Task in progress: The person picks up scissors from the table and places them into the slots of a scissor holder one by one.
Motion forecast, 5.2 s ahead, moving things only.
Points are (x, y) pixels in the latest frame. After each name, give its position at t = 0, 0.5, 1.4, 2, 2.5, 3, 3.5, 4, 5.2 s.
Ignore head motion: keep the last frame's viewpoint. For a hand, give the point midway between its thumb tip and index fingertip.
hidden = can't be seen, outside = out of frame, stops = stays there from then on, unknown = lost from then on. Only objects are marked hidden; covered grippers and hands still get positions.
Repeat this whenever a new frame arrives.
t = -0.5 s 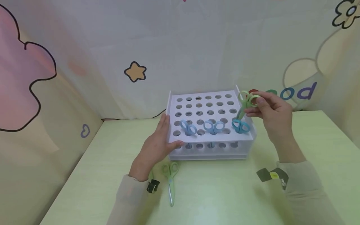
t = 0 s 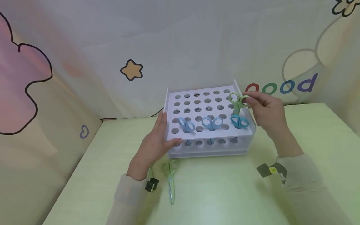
light green scissors: (171, 178) (171, 178) (171, 178) (171, 178) (171, 178) (171, 178) (171, 178) (171, 178) (182, 171)
left hand: (176, 125) (176, 125) (176, 125) (176, 125) (174, 125) (163, 133) (165, 152) (168, 163) (175, 162)
right hand: (243, 98) (239, 105) (248, 99) (244, 100) (238, 113) (236, 118) (234, 119) stops

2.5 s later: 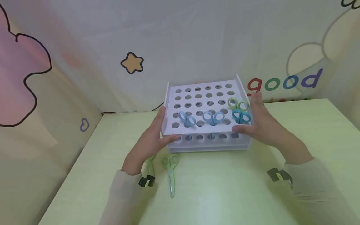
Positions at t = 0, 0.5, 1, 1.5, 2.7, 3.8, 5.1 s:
light green scissors: (171, 173) (171, 173) (171, 173) (171, 173) (182, 166) (179, 155) (180, 132)
left hand: (174, 120) (164, 128) (165, 147) (168, 157) (175, 157) (174, 142) (183, 124)
right hand: (240, 108) (237, 114) stops

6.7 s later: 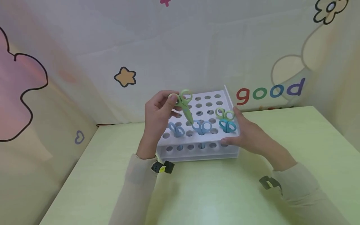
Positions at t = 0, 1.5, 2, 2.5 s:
light green scissors: (184, 106) (200, 115) (200, 118) (200, 119)
left hand: (180, 97) (198, 110) (198, 113) (195, 111)

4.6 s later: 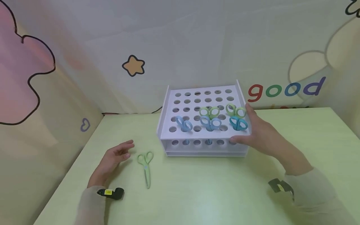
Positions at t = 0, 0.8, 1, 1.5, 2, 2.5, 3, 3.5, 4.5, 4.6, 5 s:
light green scissors: (146, 167) (149, 166) (149, 162) (149, 159) (144, 154) (143, 153) (144, 156) (143, 149) (145, 115) (146, 112) (153, 101)
left hand: (139, 148) (147, 156) (146, 156) (144, 153) (144, 144) (142, 137) (144, 139) (143, 134) (140, 105) (140, 101) (148, 91)

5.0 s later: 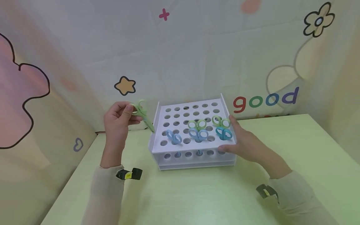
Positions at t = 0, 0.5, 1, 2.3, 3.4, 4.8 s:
light green scissors: (143, 116) (158, 113) (169, 116) (171, 124) (175, 128) (175, 129)
left hand: (139, 106) (157, 105) (166, 107) (169, 118) (172, 122) (171, 131)

